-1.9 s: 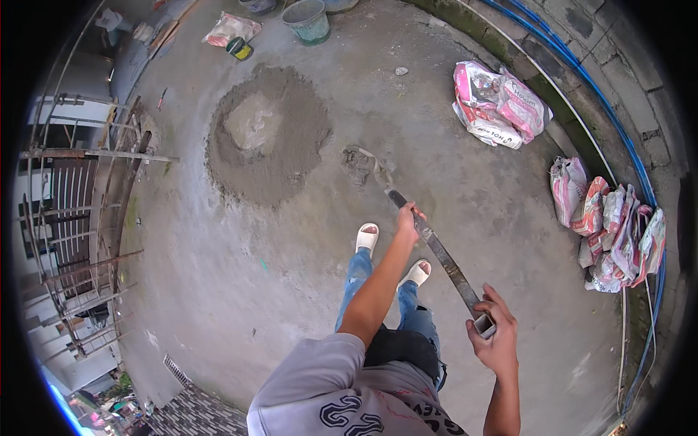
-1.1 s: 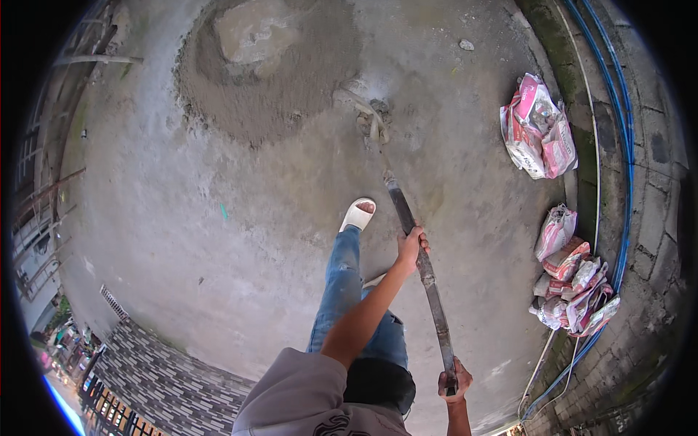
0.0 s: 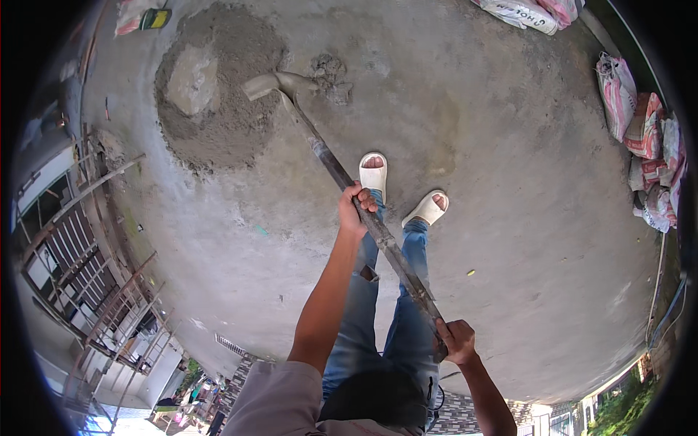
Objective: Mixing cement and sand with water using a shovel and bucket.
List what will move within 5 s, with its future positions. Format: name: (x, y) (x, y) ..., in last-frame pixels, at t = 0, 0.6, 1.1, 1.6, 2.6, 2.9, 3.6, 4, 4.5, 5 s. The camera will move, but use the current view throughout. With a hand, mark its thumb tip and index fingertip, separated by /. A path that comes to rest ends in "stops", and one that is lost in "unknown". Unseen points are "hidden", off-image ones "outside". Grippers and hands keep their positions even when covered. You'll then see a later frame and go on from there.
long-handled metal shovel: (345, 181) (352, 168) (352, 165) (356, 165) (345, 155) (336, 152) (326, 149) (326, 149) (362, 149) (341, 164)
left hand: (356, 182)/(354, 185) (363, 169)/(361, 173) (367, 163)/(368, 166) (377, 171)/(375, 171) (359, 161)/(356, 162) (357, 160)/(355, 161) (339, 154)/(338, 153) (339, 149)/(340, 152) (373, 155)/(361, 154) (355, 164)/(354, 166)
right hand: (436, 332)/(434, 317) (425, 320)/(428, 299) (420, 316)/(426, 291) (428, 319)/(433, 298) (417, 315)/(424, 289) (404, 312)/(412, 284) (407, 296)/(406, 273) (406, 291)/(416, 268) (445, 294)/(437, 285) (451, 318)/(447, 304)

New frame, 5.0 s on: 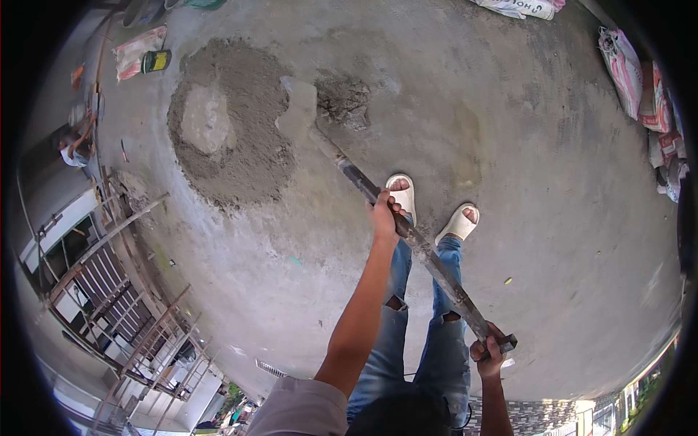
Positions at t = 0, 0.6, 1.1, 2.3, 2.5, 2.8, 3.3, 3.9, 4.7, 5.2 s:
long-handled metal shovel: (373, 193) (409, 214) (409, 236) (439, 244) (412, 220) (416, 230) (378, 207) (399, 212) (412, 199) (413, 196)
left hand: (387, 190)/(387, 193) (432, 224)/(431, 235) (425, 237)/(423, 244) (451, 251)/(434, 252) (435, 232)/(419, 231) (437, 243)/(432, 245) (399, 211)/(396, 216) (409, 217)/(407, 219) (427, 207)/(424, 208) (428, 204)/(426, 206)
right hand: (493, 338)/(489, 323) (513, 378)/(525, 361) (497, 368)/(501, 357) (510, 363)/(505, 363) (497, 365)/(493, 364) (487, 392)/(500, 377) (474, 355)/(477, 341) (474, 364)/(480, 346) (483, 356)/(488, 343) (476, 355)/(483, 336)

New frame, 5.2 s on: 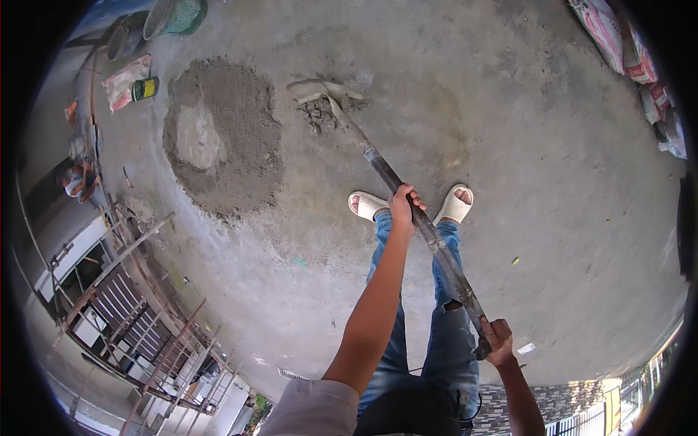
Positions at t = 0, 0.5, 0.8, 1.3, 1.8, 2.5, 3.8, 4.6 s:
long-handled metal shovel: (394, 181) (380, 173) (390, 180) (401, 199) (416, 207) (413, 208) (375, 220) (385, 229)
left hand: (412, 187)/(410, 190) (401, 179)/(401, 181) (402, 182)/(401, 184) (418, 206)/(418, 208) (435, 218)/(433, 220) (431, 217)/(430, 221) (398, 224)/(398, 227) (404, 231)/(405, 236)
right hand: (480, 340)/(485, 319) (473, 329)/(477, 306) (476, 336)/(481, 315) (489, 344)/(491, 324) (495, 347)/(496, 331) (499, 342)/(500, 328) (498, 331)/(492, 317) (507, 342)/(503, 329)

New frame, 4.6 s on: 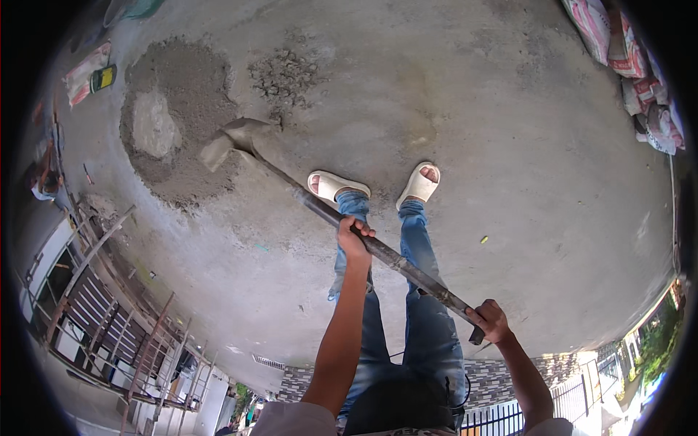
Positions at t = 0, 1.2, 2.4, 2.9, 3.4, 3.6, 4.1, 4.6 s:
long-handled metal shovel: (330, 215) (347, 224) (335, 200) (390, 169) (212, 175) (195, 196) (385, 208) (257, 179)
left hand: (352, 215)/(353, 220) (368, 230)/(369, 232) (358, 202)/(360, 208) (396, 162)/(394, 167) (214, 160)/(216, 163) (198, 182)/(201, 186) (406, 210)/(406, 214) (269, 166)/(270, 171)
right hand: (474, 321)/(468, 310) (482, 323)/(475, 312) (475, 325)/(476, 312) (519, 284)/(513, 300) (359, 267)/(368, 258) (337, 305)/(344, 286) (518, 333)/(518, 337) (393, 254)/(393, 267)

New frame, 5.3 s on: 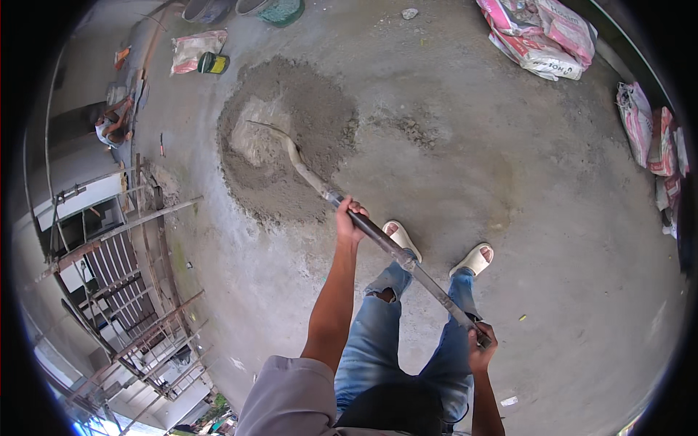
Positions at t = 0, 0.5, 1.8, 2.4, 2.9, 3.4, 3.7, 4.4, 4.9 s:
long-handled metal shovel: (359, 219) (508, 250) (439, 178) (457, 157) (326, 153) (318, 168) (343, 189) (294, 193) (239, 195)
left hand: (355, 199)/(358, 207) (515, 239)/(513, 244) (439, 169)/(438, 175) (452, 147)/(453, 151) (328, 143)/(330, 147) (313, 160)/(317, 165) (342, 179)/(344, 185) (299, 178)/(297, 184) (254, 188)/(254, 189)
right hand: (473, 332)/(479, 328) (571, 367)/(566, 376) (559, 291)/(558, 298) (589, 225)/(589, 238) (475, 243)/(475, 229) (514, 117)/(532, 118) (520, 234)/(532, 235) (382, 270)/(383, 281) (270, 254)/(266, 248)

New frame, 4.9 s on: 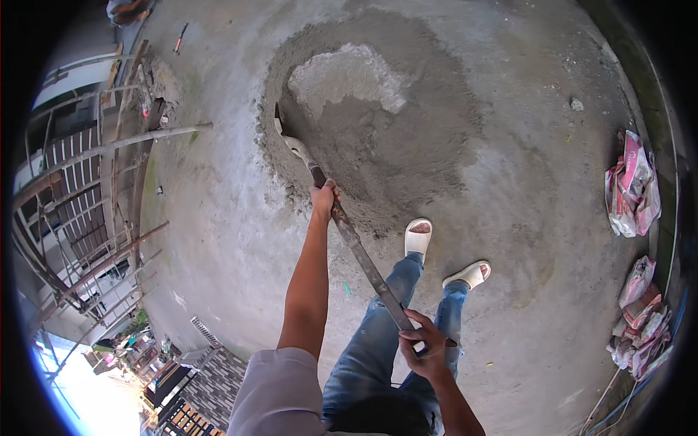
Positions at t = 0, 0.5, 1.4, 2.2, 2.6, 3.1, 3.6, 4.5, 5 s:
long-handled metal shovel: (333, 204) (403, 213) (446, 233) (416, 227) (375, 175) (381, 186) (442, 251) (362, 187) (416, 242)
left hand: (334, 181)/(334, 183) (415, 212)/(391, 205) (452, 223)/(450, 225) (407, 199)/(407, 205) (364, 142)/(366, 145) (387, 181)/(381, 176) (454, 249)/(440, 243) (355, 165)/(361, 172) (425, 242)/(419, 241)
right hand: (408, 344)/(410, 340) (481, 380)/(488, 378) (518, 403)/(524, 399) (482, 344)/(478, 348) (460, 335)/(461, 328) (437, 319)/(442, 313) (501, 390)/(494, 392) (419, 328)/(431, 329) (491, 398)/(487, 399)

